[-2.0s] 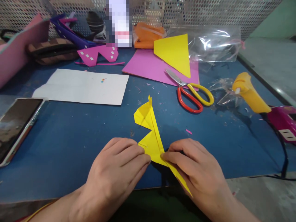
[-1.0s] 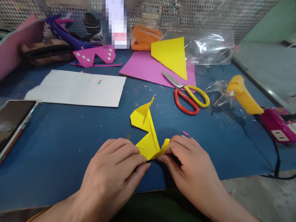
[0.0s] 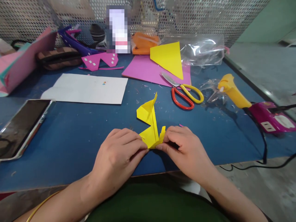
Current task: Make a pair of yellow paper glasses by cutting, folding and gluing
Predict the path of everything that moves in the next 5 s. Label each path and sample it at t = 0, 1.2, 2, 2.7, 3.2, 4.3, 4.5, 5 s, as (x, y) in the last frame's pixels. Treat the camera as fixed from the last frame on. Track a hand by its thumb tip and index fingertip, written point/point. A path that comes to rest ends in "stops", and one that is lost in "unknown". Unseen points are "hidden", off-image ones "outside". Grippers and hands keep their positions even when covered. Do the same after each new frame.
left hand: (147, 146)/(147, 150) (149, 142)/(144, 151) (155, 163)/(155, 150) (152, 167)/(150, 151) (140, 156)/(143, 148) (144, 163)/(149, 152) (143, 163)/(148, 152) (153, 168)/(156, 149)
right hand: (157, 142)/(164, 150) (158, 142)/(165, 148) (158, 141)/(164, 146) (160, 147)/(165, 144) (158, 167)/(150, 154) (160, 162)/(154, 148) (161, 162)/(154, 149) (162, 160)/(157, 146)

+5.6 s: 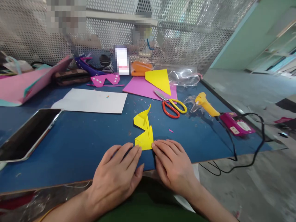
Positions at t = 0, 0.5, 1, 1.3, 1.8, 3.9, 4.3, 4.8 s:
yellow folded paper glasses: (147, 131) (146, 130) (145, 130) (141, 130) (134, 122) (133, 133) (134, 136) (133, 138)
yellow hot glue gun: (206, 105) (206, 105) (206, 105) (206, 105) (206, 105) (185, 101) (161, 123) (161, 129)
left hand: (142, 160)/(144, 150) (155, 168)/(153, 151) (143, 157)/(145, 140) (134, 149)/(142, 136) (117, 129)/(123, 130) (114, 131)/(124, 132) (120, 136)/(127, 138) (120, 136)/(126, 140)
right hand: (157, 156)/(150, 146) (158, 158)/(151, 146) (157, 141)/(156, 131) (145, 144)/(141, 146) (152, 121)/(151, 108) (171, 109)/(170, 111) (154, 126)/(152, 126) (153, 133)/(151, 129)

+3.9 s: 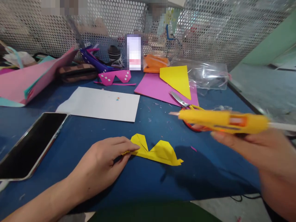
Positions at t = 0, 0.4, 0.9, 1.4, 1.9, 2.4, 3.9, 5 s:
yellow hot glue gun: (224, 121) (183, 140) (182, 148) (181, 149) (182, 149) (184, 149) (194, 143) (188, 141)
left hand: (129, 150)/(140, 150) (134, 153)/(142, 156) (134, 153)/(141, 159) (134, 153)/(141, 159) (137, 152)/(141, 158) (136, 154)/(141, 158) (138, 155)/(142, 156) (139, 154)/(141, 155)
right hand: (207, 132)/(200, 130) (179, 148)/(175, 147) (177, 158)/(174, 151) (175, 156)/(176, 151) (175, 155)/(177, 152) (178, 156)/(180, 154) (192, 149)/(193, 149) (187, 146)/(195, 152)

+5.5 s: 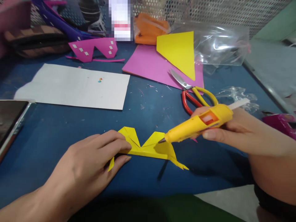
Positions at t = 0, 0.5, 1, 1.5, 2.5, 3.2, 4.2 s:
yellow hot glue gun: (200, 123) (197, 120) (188, 126) (189, 124) (185, 124) (219, 98) (260, 106)
left hand: (132, 146)/(135, 141) (107, 201)/(111, 185) (144, 183)/(143, 159) (143, 182)/(143, 160) (145, 180)/(144, 160) (142, 185)/(145, 162) (140, 189)/(145, 163)
right hand: (197, 135)/(192, 135) (196, 133)/(189, 134) (189, 140)/(182, 136) (188, 137)/(185, 136) (184, 136)/(181, 133) (212, 110)/(207, 103) (196, 213)/(185, 200)

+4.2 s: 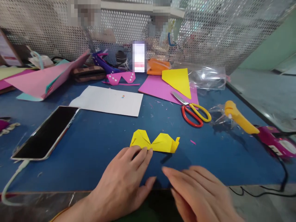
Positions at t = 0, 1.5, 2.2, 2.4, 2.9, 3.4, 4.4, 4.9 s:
left hand: (151, 173)/(155, 153) (149, 169)/(149, 151) (150, 168)/(149, 151) (151, 167)/(148, 150) (153, 169)/(149, 152) (141, 165)/(139, 152) (148, 174)/(147, 151) (147, 172)/(147, 152)
right hand: (197, 199)/(187, 185) (169, 167)/(165, 156) (171, 167)/(167, 155) (166, 167)/(163, 155) (162, 169)/(157, 158) (163, 167)/(156, 157) (154, 170)/(148, 153) (155, 172)/(149, 156)

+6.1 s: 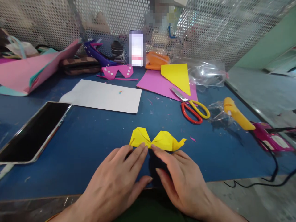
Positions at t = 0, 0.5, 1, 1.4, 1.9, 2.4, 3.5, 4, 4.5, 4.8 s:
yellow folded paper glasses: (152, 143) (152, 142) (151, 143) (151, 143) (152, 144) (152, 147) (154, 117) (154, 114) stops
left hand: (150, 171)/(148, 150) (149, 171)/(148, 150) (149, 170)/(148, 148) (141, 169)/(139, 155) (136, 163)/(136, 152) (126, 159)/(122, 159) (143, 103)/(139, 117) (133, 97)/(127, 99) (132, 98)/(127, 99) (133, 100)/(128, 102)
right hand: (161, 169)/(154, 151) (179, 168)/(174, 154) (174, 167)/(170, 152) (155, 167)/(149, 151) (146, 169)/(139, 152) (195, 164)/(192, 162) (175, 94)/(175, 94) (179, 92)/(177, 90) (183, 89)/(178, 87) (181, 90)/(177, 88)

